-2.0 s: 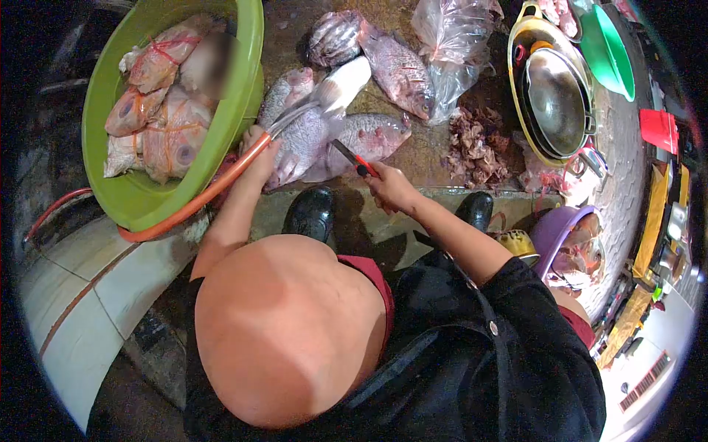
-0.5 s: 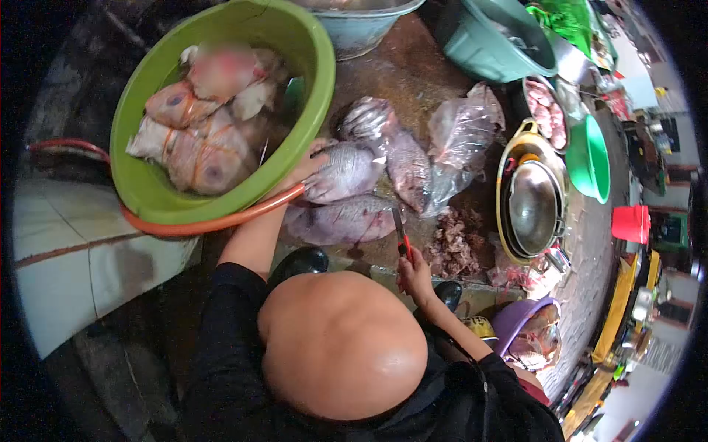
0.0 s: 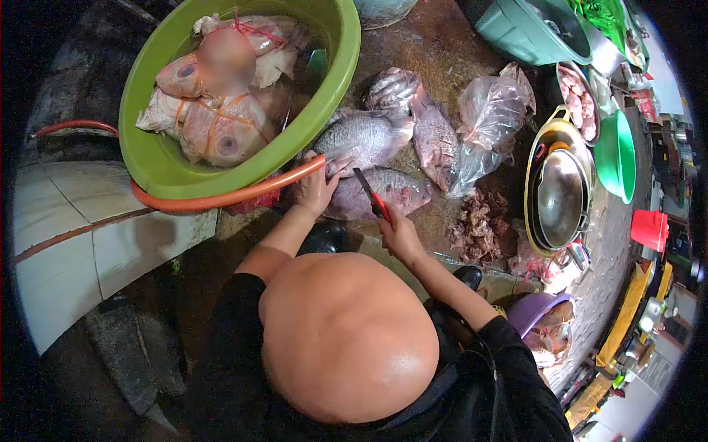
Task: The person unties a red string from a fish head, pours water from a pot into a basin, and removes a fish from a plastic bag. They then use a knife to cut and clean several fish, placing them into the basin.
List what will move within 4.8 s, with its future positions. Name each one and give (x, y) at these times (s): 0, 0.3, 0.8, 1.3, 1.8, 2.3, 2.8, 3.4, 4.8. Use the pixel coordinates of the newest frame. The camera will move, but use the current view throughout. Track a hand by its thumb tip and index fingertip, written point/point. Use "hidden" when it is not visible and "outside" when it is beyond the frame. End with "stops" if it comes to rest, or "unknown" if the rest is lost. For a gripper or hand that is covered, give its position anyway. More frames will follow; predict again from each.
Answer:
red-handled knife: (373, 196) (364, 191) (357, 183) (370, 173) (370, 187) (361, 183) (358, 205) (364, 219) (378, 199)
plump silver-grey fish: (358, 140) (359, 140) (360, 139) (361, 140) (358, 146) (360, 143) (355, 162) (354, 175) (355, 144)
left hand: (337, 175)/(323, 159) (335, 169)/(324, 159) (332, 166)/(326, 156) (333, 168)/(323, 159) (329, 167)/(323, 158) (324, 165)/(321, 157) (327, 185)/(319, 178) (336, 188)/(320, 182) (342, 150)/(320, 135)
right hand: (382, 220)/(382, 203) (375, 211)/(374, 199) (363, 204)/(361, 197) (371, 185)/(372, 187) (378, 203)/(374, 202) (365, 197)/(362, 195) (368, 219)/(366, 211) (376, 238)/(371, 222) (396, 233)/(390, 203)

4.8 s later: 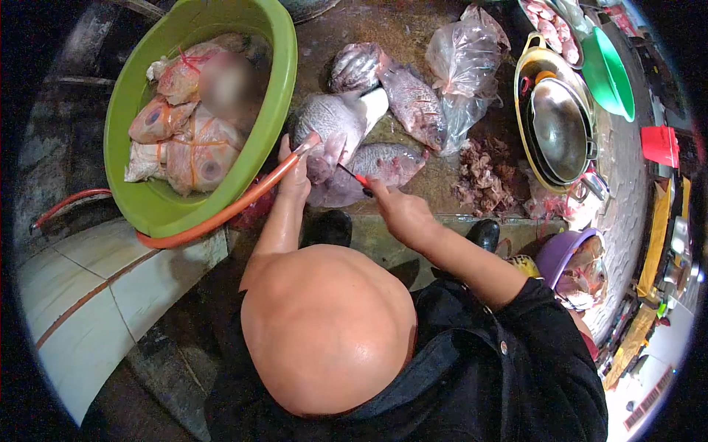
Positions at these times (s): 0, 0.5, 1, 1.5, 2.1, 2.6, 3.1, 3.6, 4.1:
red-handled knife: (358, 178) (358, 175) (363, 182) (365, 184) (405, 183) (378, 204) stops
plump silver-grey fish: (329, 130) (330, 134) (328, 134) (328, 139) (325, 127) (323, 115) (320, 121) (323, 128) (321, 133)
left hand: (316, 141)/(294, 133) (316, 142)/(290, 137) (316, 146)/(293, 136) (309, 144)/(297, 133) (305, 128)/(308, 120) (296, 127)/(292, 119) (301, 132)/(295, 124) (305, 138)/(300, 130) (301, 146)/(302, 140)
right hand: (390, 207)/(374, 178) (379, 197)/(371, 177) (378, 201)/(370, 191) (381, 202)/(370, 191) (412, 191)/(408, 169) (326, 160)/(325, 139) (324, 163)/(323, 155) (331, 160)/(331, 164) (332, 165)/(333, 168)

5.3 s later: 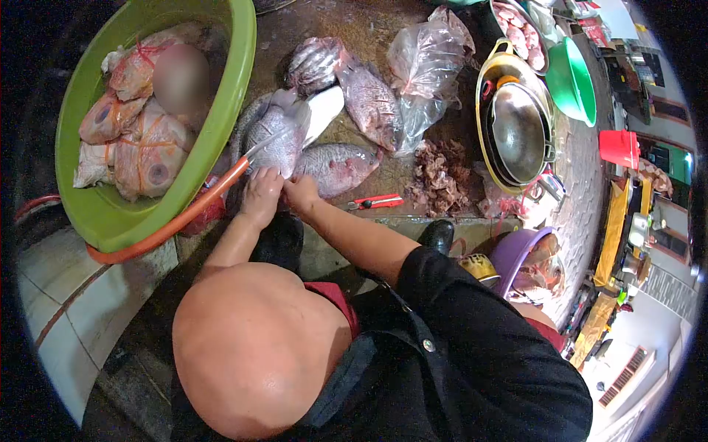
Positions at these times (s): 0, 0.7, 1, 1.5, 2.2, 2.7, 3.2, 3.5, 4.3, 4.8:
red-handled knife: (371, 203) (361, 205) (363, 207) (333, 192) (310, 196) (314, 193) (364, 201) (385, 207) (376, 214) (376, 214)
plump silver-grey fish: (278, 138) (271, 149) (275, 145) (284, 143) (289, 143) (284, 158) (279, 157) (272, 141) (266, 142) (263, 127)
left hand: (278, 185)/(279, 185) (277, 192)/(276, 189) (276, 193)/(272, 188) (279, 181)/(278, 180) (285, 177)/(282, 176) (269, 175)/(266, 176) (349, 187)/(351, 170) (294, 167)/(291, 161) (286, 201)/(249, 170) (280, 169)/(275, 154)
right hand: (282, 182)/(285, 190) (379, 209)/(377, 197) (386, 208)/(382, 202) (346, 212)/(351, 206) (319, 208)/(319, 205) (328, 205)/(322, 204) (381, 218)/(377, 205) (366, 207)/(363, 193) (269, 174)/(277, 173) (259, 161)/(269, 155)

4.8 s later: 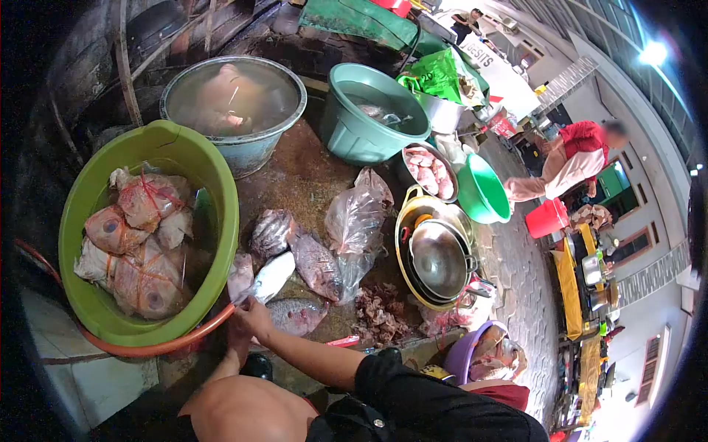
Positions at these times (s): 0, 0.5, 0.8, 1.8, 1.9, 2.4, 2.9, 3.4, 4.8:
plump silver-grey fish: (240, 282) (259, 284) (260, 282) (267, 301) stops
left hand: (251, 316)/(245, 304) (251, 304)/(251, 295) (261, 293)/(244, 282) (350, 314)/(332, 289) (314, 307)/(302, 284) (304, 325)/(307, 296) (307, 321)/(316, 279) (310, 323)/(310, 287) (324, 330)/(329, 306)
right hand: (237, 308)/(244, 304) (315, 315)/(313, 306) (438, 314)/(438, 304) (570, 229)/(572, 216) (510, 242)/(508, 223) (389, 299)/(377, 270) (398, 304)/(385, 273) (397, 306)/(385, 271) (372, 304)/(339, 290)

